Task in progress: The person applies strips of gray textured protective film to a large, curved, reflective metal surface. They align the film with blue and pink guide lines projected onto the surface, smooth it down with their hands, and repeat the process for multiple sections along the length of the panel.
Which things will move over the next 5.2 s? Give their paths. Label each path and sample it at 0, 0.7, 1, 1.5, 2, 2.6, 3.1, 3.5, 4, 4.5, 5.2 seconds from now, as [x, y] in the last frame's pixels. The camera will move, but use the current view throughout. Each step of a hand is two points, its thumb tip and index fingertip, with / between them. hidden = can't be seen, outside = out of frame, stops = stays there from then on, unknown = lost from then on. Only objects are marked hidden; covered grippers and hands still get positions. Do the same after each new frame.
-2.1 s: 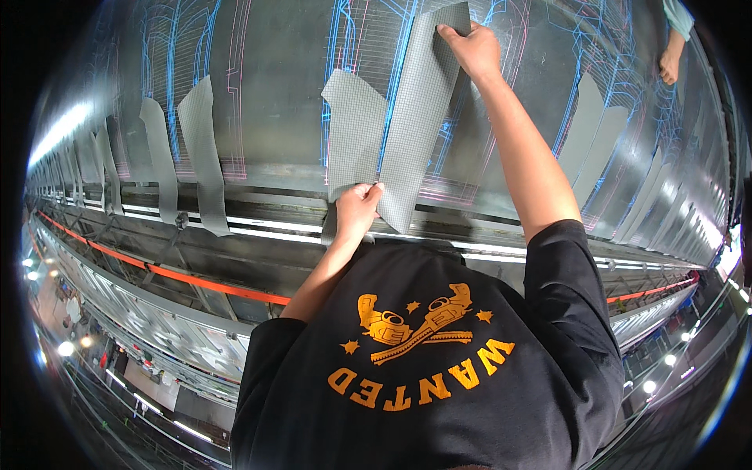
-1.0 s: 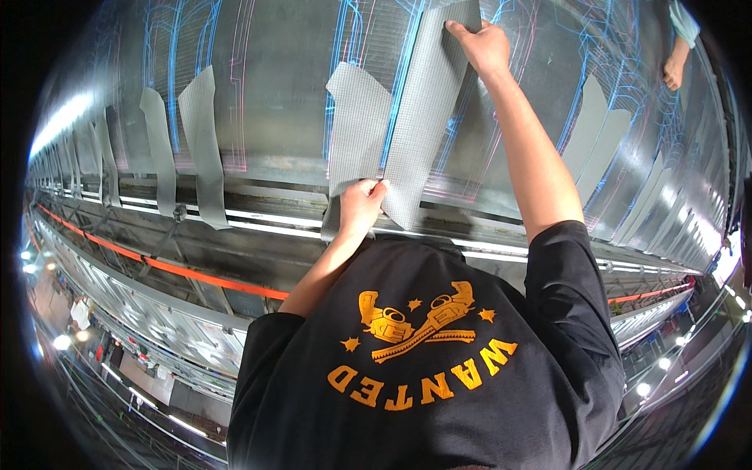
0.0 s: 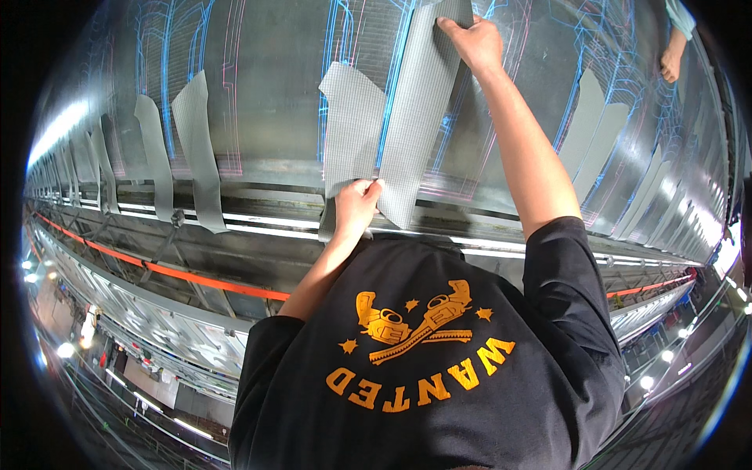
gray textured film strip: [351, 142] [351, 142] [351, 142] [351, 142] [351, 142] [351, 142] [351, 142] [351, 142] [351, 142] [346, 153] [341, 166]
left hand: [382, 181]/[378, 190] [381, 180]/[378, 189] [380, 181]/[377, 189] [381, 181]/[378, 191] [380, 179]/[377, 189] [380, 179]/[377, 190] [380, 177]/[378, 190] [377, 176]/[369, 187] [379, 181]/[362, 193] [336, 185]/[317, 177] [304, 166]/[315, 178]
right hand: [441, 22]/[454, 24] [439, 22]/[452, 28] [439, 22]/[449, 24] [438, 22]/[449, 23] [441, 48]/[466, 23] [397, 48]/[415, 11] [387, 132]/[395, 92] [393, 151]/[393, 115] [408, 79]/[431, 40] [397, 176]/[399, 146] [346, 216]/[361, 198]

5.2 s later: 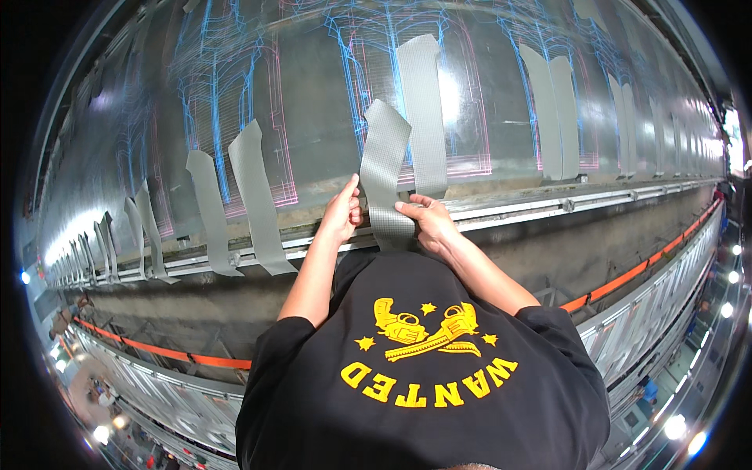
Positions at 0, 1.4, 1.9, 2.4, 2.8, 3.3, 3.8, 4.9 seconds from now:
gray textured film strip: [382, 174] [380, 128] stops
left hand: [353, 178]/[362, 191] [375, 47]/[366, 49] [376, 48]/[366, 48] [382, 52]/[365, 50] [383, 52]/[366, 50] stops
right hand: [398, 203]/[405, 198] [406, 187]/[400, 190] stops

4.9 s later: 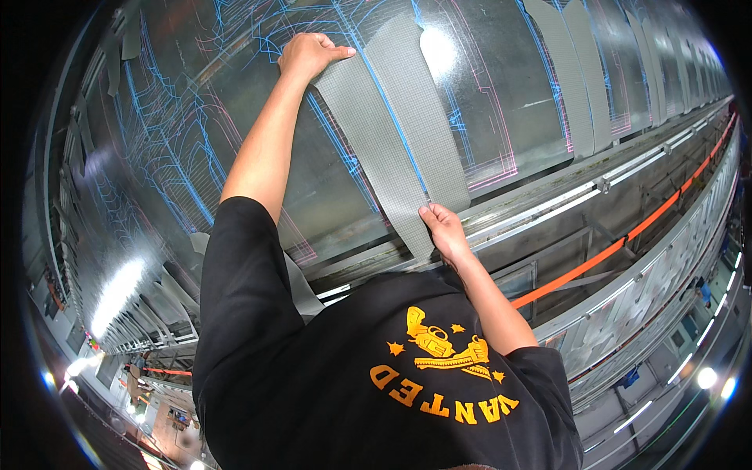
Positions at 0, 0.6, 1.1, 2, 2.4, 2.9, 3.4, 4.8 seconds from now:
gray textured film strip: [377, 146] [377, 146] [381, 151] [380, 152] [384, 154] [377, 147] [371, 147] [304, 132]
left hand: [353, 57]/[329, 56] [355, 56]/[328, 54] [353, 55]/[323, 55] [353, 54]/[323, 53] [353, 52]/[329, 24] [426, 227]/[432, 192] [380, 84]/[357, 49] [407, 222]/[392, 202]
right hand: [421, 209]/[414, 212] [420, 208]/[414, 214] [425, 207]/[420, 222] [426, 203]/[424, 223] [425, 204]/[428, 227] [433, 211]/[440, 222] [419, 232]/[424, 214] [423, 211]/[421, 178]

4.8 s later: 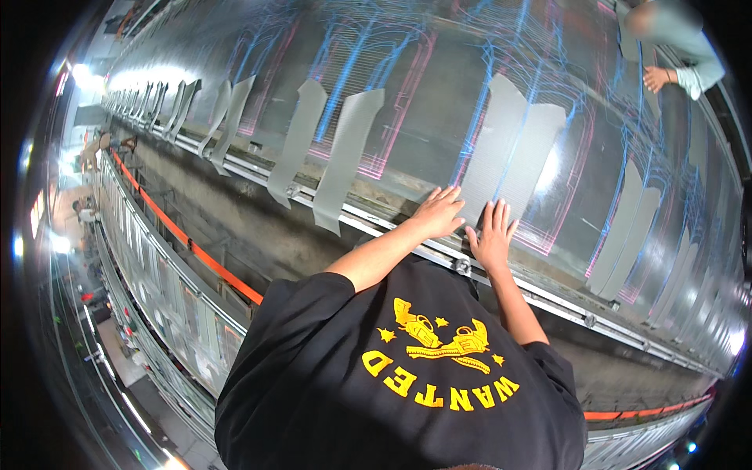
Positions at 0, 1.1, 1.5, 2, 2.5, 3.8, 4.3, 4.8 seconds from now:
gray textured film strip: [344, 159] [355, 159] [386, 116] [387, 120] [380, 125] stops
left hand: [462, 220]/[464, 201] [292, 186]/[300, 190] [315, 166]/[307, 174] [328, 173]/[322, 176] [329, 160]/[330, 165] [329, 154]/[326, 165] stops
right hand: [474, 226]/[494, 205] [345, 126]/[339, 134] [394, 22]/[404, 29] [380, 35]/[390, 39] [388, 49]/[400, 58] [391, 54]/[423, 58] [392, 54]/[416, 60] [394, 52]/[415, 58]

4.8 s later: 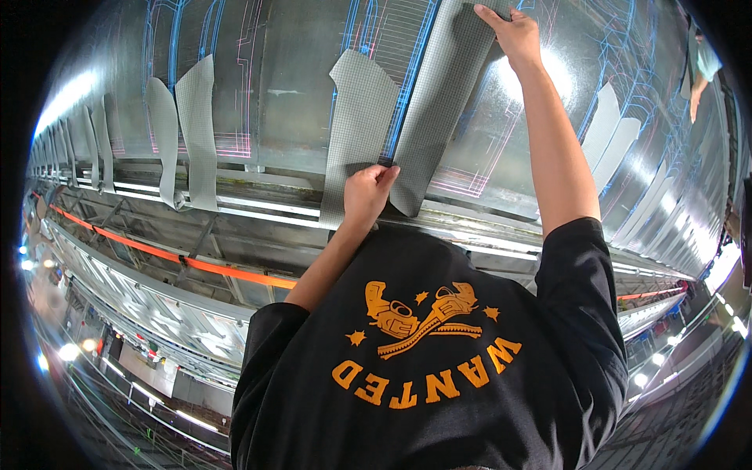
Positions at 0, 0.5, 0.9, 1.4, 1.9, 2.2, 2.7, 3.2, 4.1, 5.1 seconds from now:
left hand: [398, 169]/[388, 177] [395, 167]/[385, 178] [394, 167]/[384, 176] [392, 169]/[383, 180] [393, 168]/[385, 181] [394, 168]/[384, 180] [395, 168]/[383, 181] [395, 169]/[383, 179] [393, 165]/[381, 175] [394, 186]/[389, 179]
right hand: [478, 8]/[497, 16] [477, 8]/[494, 13] [472, 11]/[499, 13] [470, 11]/[501, 13] [470, 10]/[501, 13] [476, 8]/[501, 9] [433, 36]/[445, 8] [429, 36]/[437, 5] [397, 159]/[395, 125] [397, 179]/[413, 138]

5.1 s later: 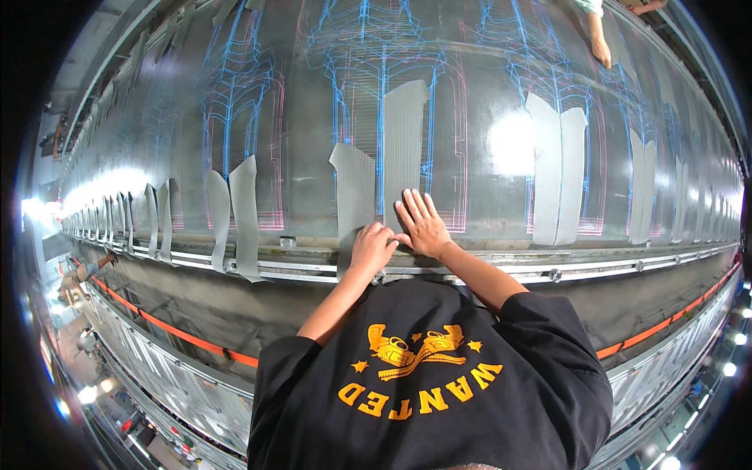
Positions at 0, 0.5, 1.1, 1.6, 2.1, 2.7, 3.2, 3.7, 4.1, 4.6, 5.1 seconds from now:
gray textured film strip: [403, 159] [403, 159] [403, 159] [409, 161] [406, 170] [406, 165] [407, 166] [404, 179] [411, 158] stops
left hand: [394, 242]/[389, 237] [355, 258]/[350, 254] [400, 252]/[398, 238] [402, 252]/[399, 240] [399, 260]/[400, 237] [400, 263]/[402, 237] [400, 265]/[402, 240] stops
right hand: [396, 237]/[399, 201] [399, 243]/[398, 213] [436, 103]/[442, 103] [426, 96]/[435, 97] [419, 110]/[426, 110] [411, 104]/[424, 91] [419, 98]/[433, 100] [409, 131]/[425, 135] [423, 94]/[435, 102] [422, 94]/[430, 101] [418, 96]/[427, 102]

